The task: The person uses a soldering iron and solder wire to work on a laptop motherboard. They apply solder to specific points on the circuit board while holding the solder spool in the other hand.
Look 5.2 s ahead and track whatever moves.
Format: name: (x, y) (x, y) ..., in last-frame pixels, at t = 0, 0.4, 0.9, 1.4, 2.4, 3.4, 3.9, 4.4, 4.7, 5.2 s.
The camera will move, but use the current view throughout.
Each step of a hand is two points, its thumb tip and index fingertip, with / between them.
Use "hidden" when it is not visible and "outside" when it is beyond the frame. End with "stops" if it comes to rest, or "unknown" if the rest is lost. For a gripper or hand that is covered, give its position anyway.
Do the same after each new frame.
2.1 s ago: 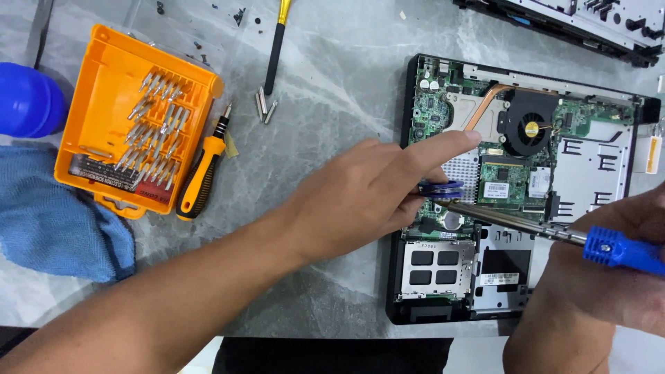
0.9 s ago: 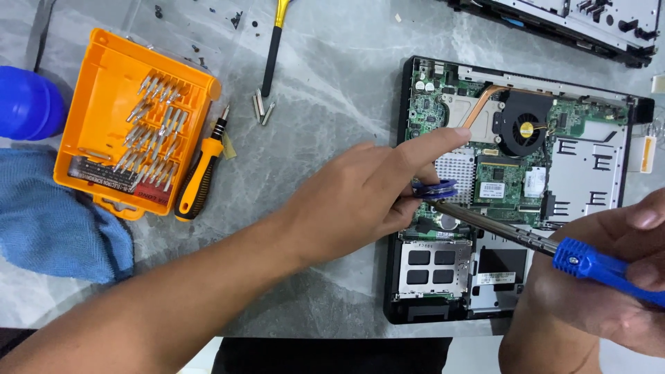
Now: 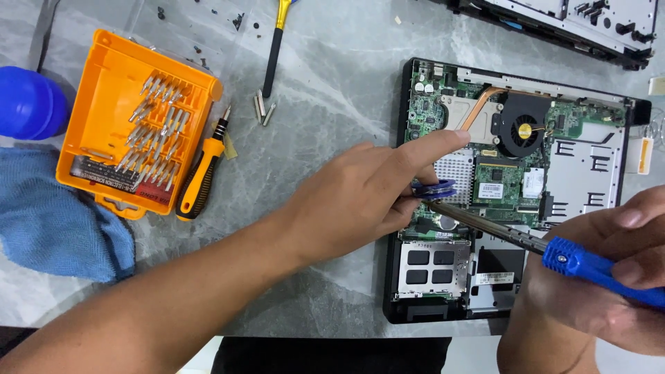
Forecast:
blue soldering iron: (563, 257) (562, 257) (561, 257) (559, 257) (583, 258) (562, 258) (560, 257) (559, 256) (560, 256) (576, 256)
right hand: (610, 323)/(616, 312) (613, 319)/(620, 304) (629, 325)/(617, 304) (643, 330)/(617, 306) (654, 329)/(637, 283) (617, 320)/(621, 306) (611, 316)/(618, 305) (610, 320)/(609, 308) (606, 314)/(598, 315) (664, 334)/(643, 280)

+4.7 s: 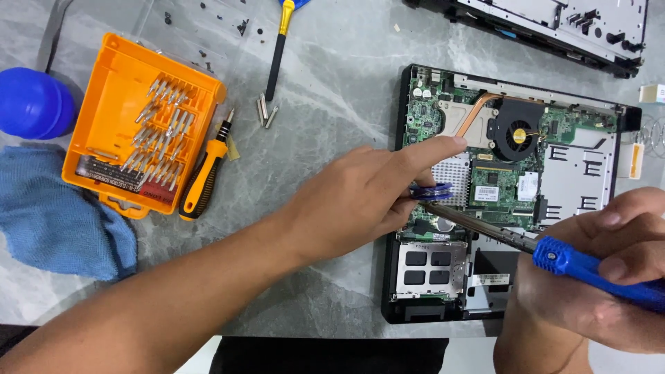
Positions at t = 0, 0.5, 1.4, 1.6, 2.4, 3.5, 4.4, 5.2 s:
blue soldering iron: (553, 256) (569, 256) (553, 255) (552, 255) (553, 255) (574, 253) (557, 249) (556, 249)
right hand: (597, 311)/(589, 313) (652, 331)/(633, 279) (629, 316)/(615, 275) (647, 312)/(614, 273) (599, 311)/(616, 307) (659, 311)/(639, 269) outside/(624, 267) outside/(620, 263)

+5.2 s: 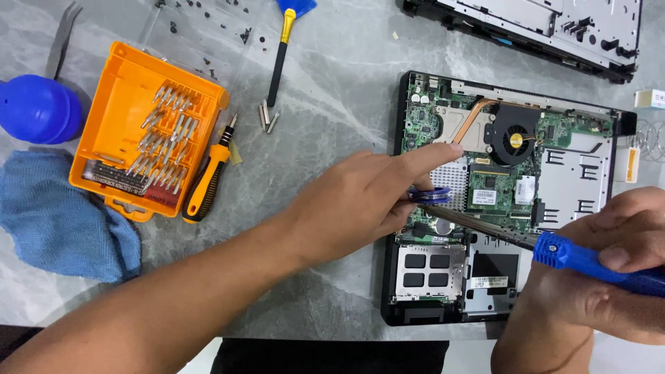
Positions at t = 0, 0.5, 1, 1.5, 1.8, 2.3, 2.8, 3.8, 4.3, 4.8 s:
right hand: outside/(615, 264) outside/(615, 267) outside/(615, 267) outside/(615, 273) outside/(614, 275) (591, 309)/(607, 303) (655, 329)/(620, 288) (622, 306)/(631, 287) (621, 310)/(631, 283) outside/(631, 282)

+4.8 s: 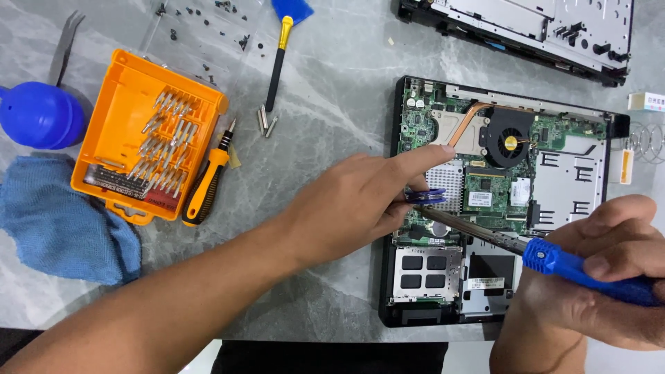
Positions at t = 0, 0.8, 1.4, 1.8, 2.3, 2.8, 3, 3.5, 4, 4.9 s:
blue soldering iron: (542, 257) (540, 260) (539, 261) (540, 261) (594, 255) (605, 221) (599, 216) (590, 228) (562, 288) (613, 279)
purple solder wire spool: (424, 196) (424, 196) (425, 196) (424, 196) (425, 193) (432, 191) (442, 201) (457, 183) (469, 187) outside
left hand: (404, 209)/(442, 154) (403, 209)/(444, 154) (402, 208)/(442, 153) (403, 209)/(441, 154) (402, 204)/(439, 150) (410, 206)/(434, 140) (414, 213)/(428, 154) (422, 184)/(494, 87) (450, 171)/(527, 168) outside
right hand: outside/(623, 282) (613, 312)/(613, 299) (593, 312)/(617, 301) (640, 319)/(623, 298) outside/(647, 253) (650, 226)/(642, 215) outside/(652, 206) outside/(653, 223) outside/(616, 300) outside

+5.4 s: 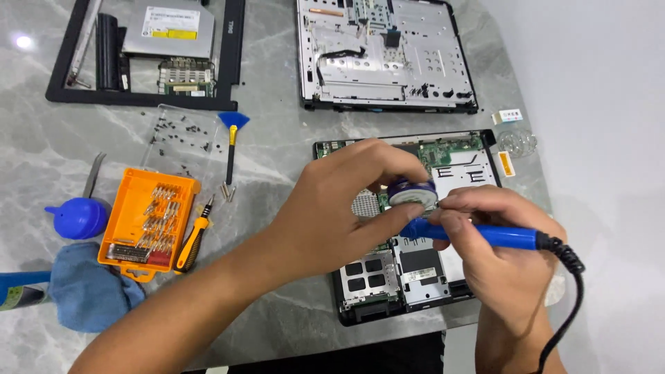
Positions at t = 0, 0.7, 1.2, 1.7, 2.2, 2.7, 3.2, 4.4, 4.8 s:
blue soldering iron: (422, 229) (435, 226) (435, 219) (426, 222) (509, 204) (518, 206) (473, 172) (438, 224) (436, 228)
purple solder wire spool: (412, 194) (368, 177) (383, 206) (352, 167) (329, 137) (308, 210) (317, 204) (327, 203) (328, 202)
left hand: (419, 205)/(423, 182) (394, 189)/(397, 164) (416, 219)/(399, 180) (411, 210)/(415, 205) (343, 147)/(331, 157) (317, 215)/(318, 192) (332, 201)/(333, 189) (334, 203)/(334, 189) (334, 203)/(338, 188)
right hand: (445, 208)/(450, 207) (452, 215)/(478, 183) (428, 211)/(434, 190) (437, 205)/(439, 213) (579, 235)/(539, 217) (551, 213)/(546, 197) (514, 173)/(493, 161) (479, 229)/(480, 214) (477, 238)/(478, 220)

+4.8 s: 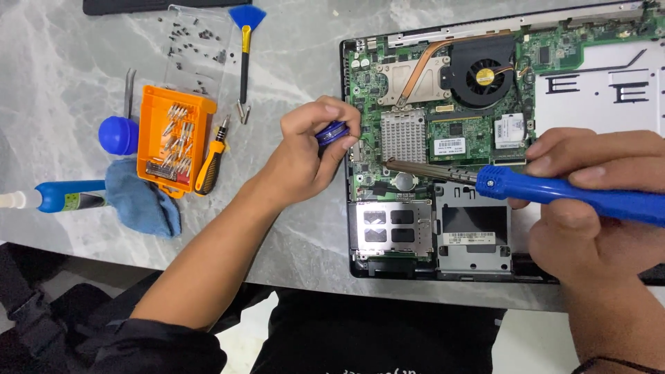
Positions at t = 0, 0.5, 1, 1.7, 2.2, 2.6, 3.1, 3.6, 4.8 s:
blue soldering iron: (498, 183) (492, 188) (479, 197) (472, 199) (472, 197) (473, 197) (471, 195) (527, 171) (473, 168)
right hand: (566, 212)/(586, 179) (542, 225)/(579, 195) (515, 242)/(561, 209) (500, 251)/(549, 212) (501, 249)/(550, 210) (497, 245)/(549, 209) (499, 236)/(547, 205) (611, 195)/(636, 160) (513, 179)/(547, 147)

